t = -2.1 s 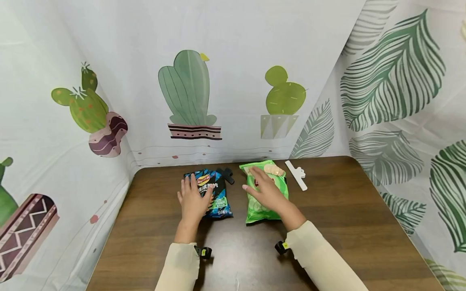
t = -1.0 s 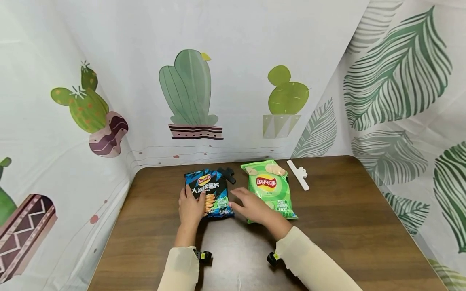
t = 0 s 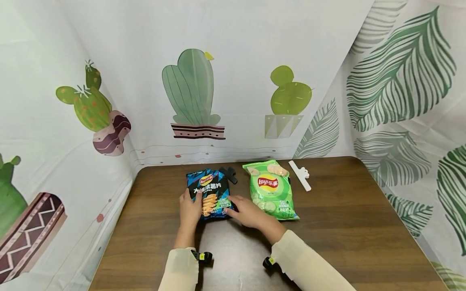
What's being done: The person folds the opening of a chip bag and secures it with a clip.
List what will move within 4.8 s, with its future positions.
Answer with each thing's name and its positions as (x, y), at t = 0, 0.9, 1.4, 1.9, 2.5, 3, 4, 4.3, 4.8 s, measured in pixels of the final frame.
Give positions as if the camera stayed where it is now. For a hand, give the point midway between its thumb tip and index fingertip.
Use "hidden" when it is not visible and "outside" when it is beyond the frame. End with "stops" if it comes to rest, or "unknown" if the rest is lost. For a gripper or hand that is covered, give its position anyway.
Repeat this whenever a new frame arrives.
left hand: (194, 191) (191, 190) (190, 188) (189, 187) (190, 187) (190, 184) (185, 182) (184, 182) (189, 174)
right hand: (227, 203) (229, 198) (231, 196) (231, 192) (233, 188) stops

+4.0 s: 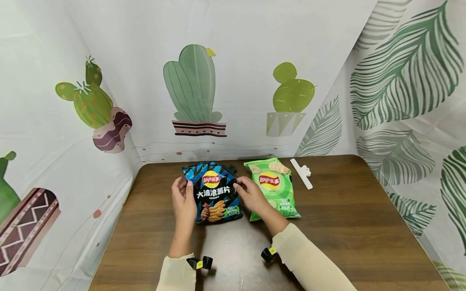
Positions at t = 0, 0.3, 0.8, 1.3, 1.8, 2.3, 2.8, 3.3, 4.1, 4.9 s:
left hand: (186, 180) (185, 180) (190, 171) (198, 164) (204, 162) (210, 167) (209, 167) (209, 168) stops

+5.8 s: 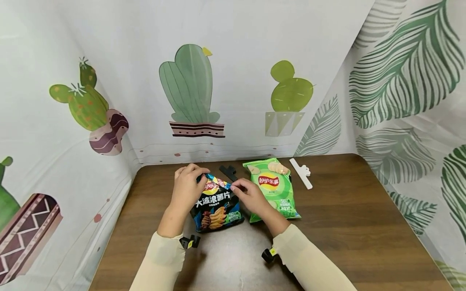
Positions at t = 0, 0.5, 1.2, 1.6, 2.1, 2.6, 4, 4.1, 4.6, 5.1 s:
left hand: (209, 174) (209, 174) (204, 175) (202, 175) stops
right hand: (232, 189) (233, 183) (233, 178) (230, 175) (229, 173) (227, 172) (230, 170) stops

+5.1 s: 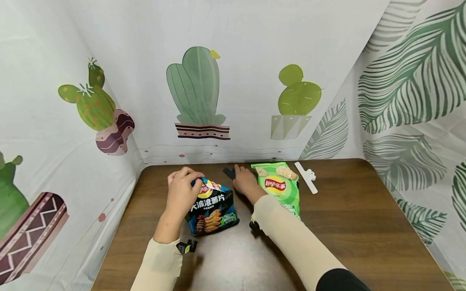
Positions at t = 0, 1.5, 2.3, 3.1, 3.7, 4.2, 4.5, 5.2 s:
black bag clip: (230, 173) (231, 177) (230, 178) (229, 179) (224, 178) stops
right hand: (236, 173) (237, 176) (234, 176) (231, 178) (227, 177) stops

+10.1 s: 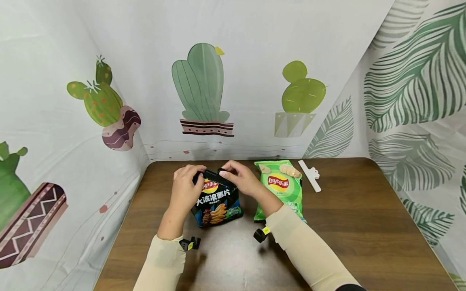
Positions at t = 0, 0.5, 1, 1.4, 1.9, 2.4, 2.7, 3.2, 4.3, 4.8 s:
black bag clip: (218, 178) (219, 178) (220, 178) (221, 177) (224, 176) (225, 173) (225, 172) (227, 170) stops
left hand: (205, 171) (205, 171) (202, 169) (195, 166) (188, 169) (186, 173) (190, 176) (194, 181) (202, 190) (202, 191)
right hand: (223, 173) (223, 173) (224, 172) (225, 171) (228, 169) (230, 167) (231, 167) (234, 166) (237, 169) (238, 173)

